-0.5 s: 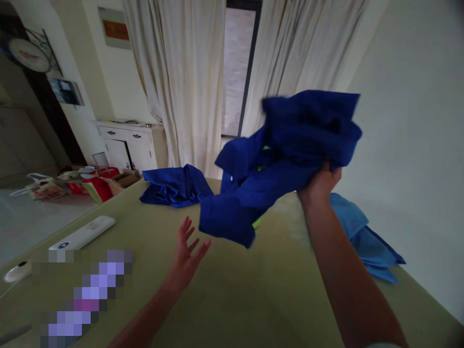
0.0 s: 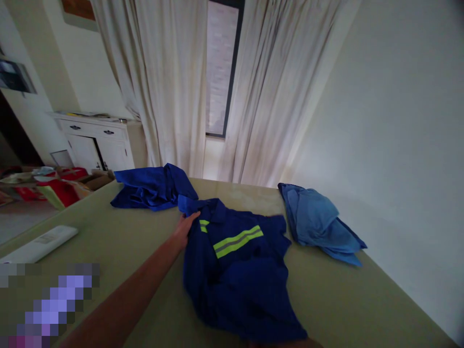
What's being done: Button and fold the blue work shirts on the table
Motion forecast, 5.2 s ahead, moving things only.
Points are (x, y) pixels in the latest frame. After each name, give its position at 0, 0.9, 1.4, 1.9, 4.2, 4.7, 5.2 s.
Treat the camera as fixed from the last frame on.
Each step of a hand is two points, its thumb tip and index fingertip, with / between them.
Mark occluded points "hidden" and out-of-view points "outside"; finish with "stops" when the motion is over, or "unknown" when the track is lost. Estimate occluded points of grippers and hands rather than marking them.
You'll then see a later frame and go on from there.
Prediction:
dark blue work shirt with reflective stripes: (239, 266) (234, 231) (240, 220) (234, 252) (236, 247) stops
left hand: (202, 205)/(200, 208) (171, 203)/(163, 189) (222, 247)/(221, 222) (180, 298)/(199, 272) unknown
right hand: (266, 284)/(267, 274) (277, 212)/(274, 209) (254, 245)/(251, 245) (258, 262)/(256, 247) (266, 252)/(262, 246) stops

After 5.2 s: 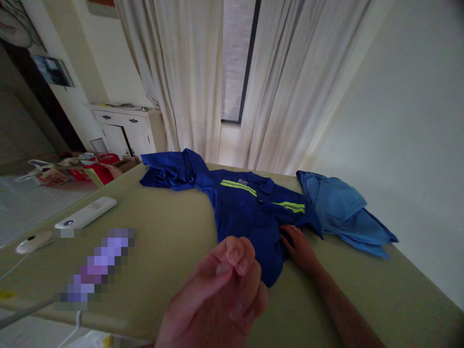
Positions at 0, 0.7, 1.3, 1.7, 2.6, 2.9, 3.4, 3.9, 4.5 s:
dark blue work shirt with reflective stripes: (250, 218) (250, 218) (262, 229) (265, 225) (278, 228) (272, 225) (298, 239) (273, 240) (260, 234)
left hand: (233, 282)/(251, 284) (237, 250)/(243, 266) (237, 224)/(234, 229) (235, 244)/(236, 234) (234, 209)/(234, 203) (247, 254)/(249, 221) (239, 211)/(237, 203) (239, 228)/(239, 208) (228, 202)/(225, 194)
right hand: (281, 235)/(277, 229) (281, 235)/(277, 229) (285, 232)/(281, 225) (281, 240)/(275, 236) (318, 217)/(312, 210) (281, 255)/(279, 237) (337, 212)/(321, 217) (272, 252)/(269, 224) (288, 241)/(281, 228)

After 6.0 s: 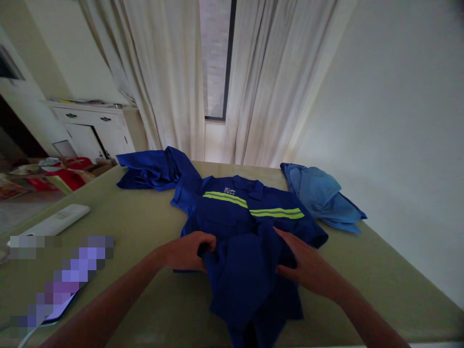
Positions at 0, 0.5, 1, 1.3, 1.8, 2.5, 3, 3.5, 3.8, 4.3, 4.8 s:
dark blue work shirt with reflective stripes: (246, 246) (246, 228) (260, 250) (258, 254) (251, 255) (250, 259) (243, 262) (243, 248) (225, 233) (220, 242) (222, 240)
left hand: (209, 266)/(209, 259) (217, 223)/(209, 229) (219, 253)/(218, 255) (226, 269)/(228, 267) (202, 303)/(199, 307) (230, 236)/(228, 217) (208, 207)/(210, 201) (191, 192)/(190, 190) (191, 172)/(185, 157) (226, 206)/(222, 197) (220, 196)/(219, 196)
right hand: (278, 265)/(272, 231) (291, 224)/(282, 214) (314, 271)/(309, 261) (288, 285)/(277, 263) (331, 279)/(320, 271) (294, 261)/(294, 247) (285, 218)/(286, 210) (275, 204)/(277, 203) (272, 175)/(271, 170) (283, 214)/(285, 219) (284, 192)/(286, 197)

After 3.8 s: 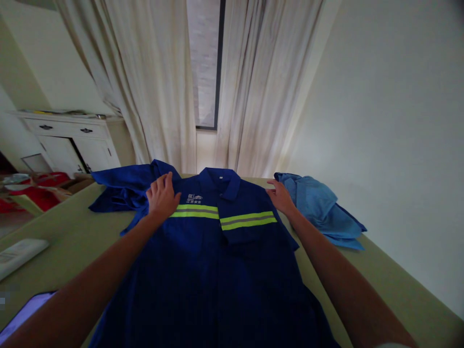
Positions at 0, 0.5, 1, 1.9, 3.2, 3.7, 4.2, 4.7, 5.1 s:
dark blue work shirt with reflective stripes: (218, 261) (212, 272) (215, 269) stops
left hand: (178, 190)/(171, 174) (218, 227)/(214, 215) (211, 215)/(210, 214) (209, 217)/(213, 216) (179, 209)/(181, 204) (151, 206)/(146, 206) (189, 220)/(183, 209) (203, 220)/(196, 208) (230, 230)/(230, 217)
right hand: (268, 189)/(266, 183) (281, 232)/(284, 238) (281, 208)/(283, 212) (302, 203)/(296, 181) (259, 224)/(262, 213) (260, 225)/(263, 215) (260, 225)/(263, 216) (280, 216)/(290, 209) (292, 219)/(292, 217)

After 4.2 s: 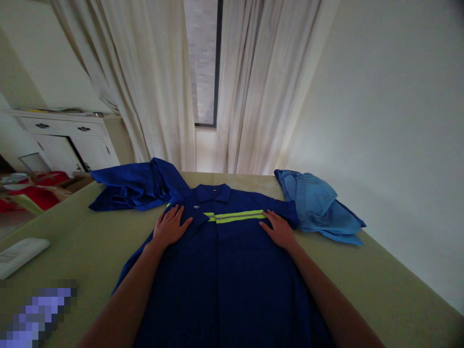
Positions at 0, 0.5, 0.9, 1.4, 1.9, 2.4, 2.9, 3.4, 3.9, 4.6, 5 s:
dark blue work shirt with reflective stripes: (218, 266) (217, 267) (218, 266) (217, 265) (226, 260) (228, 261) (224, 259) (218, 258) (217, 249) (217, 266) (225, 261)
left hand: (189, 218)/(183, 208) (203, 218)/(197, 206) (230, 227)/(231, 215) (228, 221)/(227, 217) (266, 212)/(249, 206) (263, 221)/(252, 209) (233, 195)/(237, 202) (229, 204)/(230, 200) (205, 191)/(202, 187) (208, 210)/(215, 204) (253, 201)/(244, 200)
right hand: (261, 222)/(263, 213) (280, 213)/(290, 206) (292, 216)/(291, 214) (269, 234)/(256, 216) (253, 235)/(246, 233) (248, 240)/(243, 237) (253, 237)/(247, 229) (249, 235)/(251, 235) (245, 240)/(246, 226) (247, 247)/(249, 233) (249, 237)/(255, 240)

